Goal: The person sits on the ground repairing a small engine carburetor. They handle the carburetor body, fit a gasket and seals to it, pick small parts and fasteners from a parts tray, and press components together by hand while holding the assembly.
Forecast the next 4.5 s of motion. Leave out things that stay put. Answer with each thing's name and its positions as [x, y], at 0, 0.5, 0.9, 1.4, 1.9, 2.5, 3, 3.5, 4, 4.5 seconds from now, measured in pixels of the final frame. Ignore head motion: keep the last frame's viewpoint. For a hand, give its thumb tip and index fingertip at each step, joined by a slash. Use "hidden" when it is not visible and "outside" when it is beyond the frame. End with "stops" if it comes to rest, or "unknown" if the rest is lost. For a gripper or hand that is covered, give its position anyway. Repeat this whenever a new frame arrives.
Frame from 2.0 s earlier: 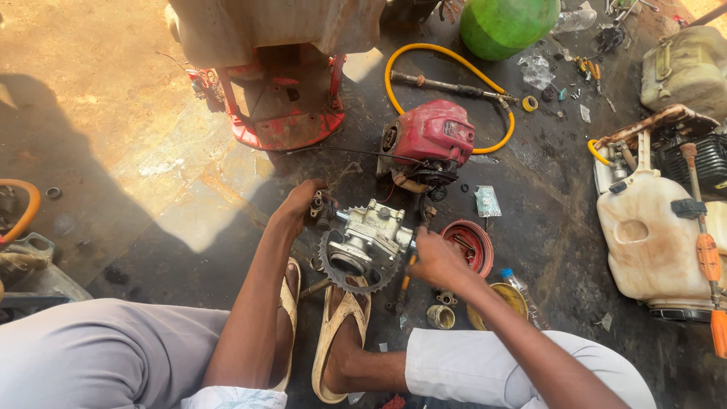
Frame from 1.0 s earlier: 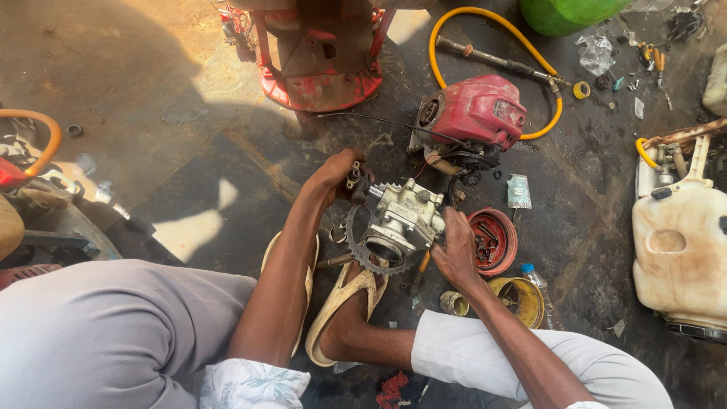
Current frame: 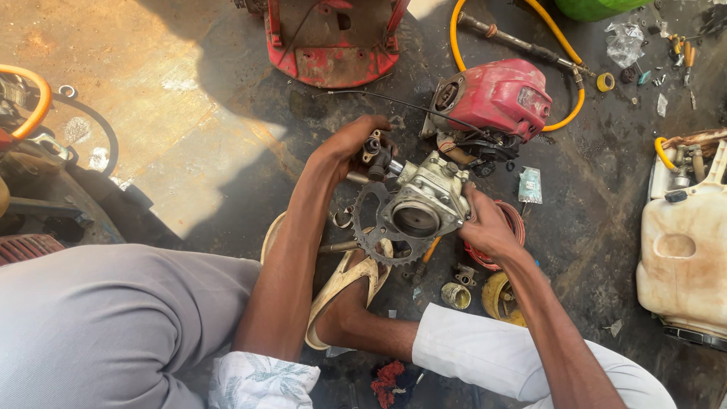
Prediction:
silver metal carburetor body: [432, 195] [432, 220] [435, 226] stops
dark flanged metal cylinder fitting: [376, 156] [383, 186] [391, 194] [402, 207] [400, 206] [401, 206] [404, 208] [400, 204] stops
left hand: [389, 121]/[393, 129] [395, 150]/[399, 160] [401, 153]/[403, 166] [405, 167]/[406, 191] [399, 165]/[400, 183] [405, 169]/[406, 185] [406, 171]/[408, 190] stops
right hand: [447, 217]/[448, 192] [446, 228]/[448, 212] [448, 226]/[449, 213] [459, 229]/[447, 209] [459, 231]/[447, 206] [462, 230]/[447, 208] [470, 229]/[450, 209] stops

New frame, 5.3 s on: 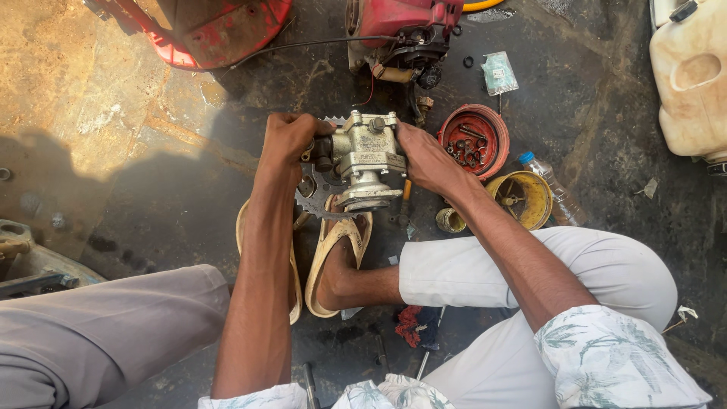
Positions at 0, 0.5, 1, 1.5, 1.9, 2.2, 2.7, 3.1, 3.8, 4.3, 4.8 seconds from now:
silver metal carburetor body: [370, 157] [369, 156] [368, 156] [367, 156] [361, 152] [361, 152] [360, 151] [352, 153] [336, 156] stops
dark flanged metal cylinder fitting: [317, 150] [316, 147] [317, 149] [310, 147] [306, 145] [305, 143] [295, 143] [290, 144] stops
left hand: [325, 123]/[329, 129] [323, 116]/[307, 121] [324, 117]/[324, 130] [315, 104]/[316, 123] [301, 94]/[310, 121] [273, 80]/[288, 129] [250, 78]/[282, 119] [243, 86]/[277, 118] [246, 100]/[273, 117] [247, 119]/[263, 119] [246, 97]/[259, 103]
right hand: [399, 146]/[382, 124] [397, 147]/[382, 124] [398, 146]/[384, 124] [404, 149]/[384, 121] [411, 149]/[389, 124] [407, 150]/[388, 123] [401, 155]/[390, 122] [397, 158]/[385, 123] [479, 146]/[482, 64] [562, 197]/[570, 178] [468, 195]/[480, 179]

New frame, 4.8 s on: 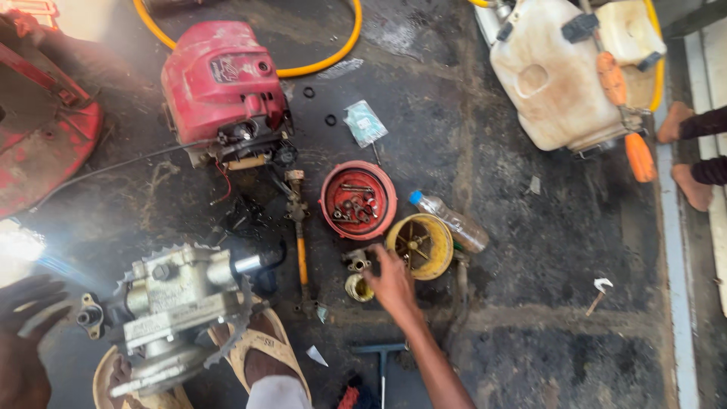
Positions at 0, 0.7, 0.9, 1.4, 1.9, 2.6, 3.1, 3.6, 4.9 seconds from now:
dark flanged metal cylinder fitting: [358, 261] [356, 269] [324, 289] [285, 246] [276, 249] [274, 263] [269, 269] [267, 290] [243, 294]
left hand: [7, 287]/[48, 274] [259, 231]/[263, 222] [293, 221]/[319, 234] [253, 200]/[264, 222] [231, 197]/[252, 220] [233, 208]/[242, 225] [229, 214]/[233, 231] [251, 238]/[234, 252] [216, 232]/[197, 255]
right hand: [363, 271]/[371, 249] [333, 286]/[377, 251] [322, 293]/[333, 269] [275, 284]/[274, 255] [268, 279]/[273, 256] [275, 288]/[283, 269] [271, 294]/[276, 272] [289, 298]/[281, 275] [280, 304]/[280, 287]

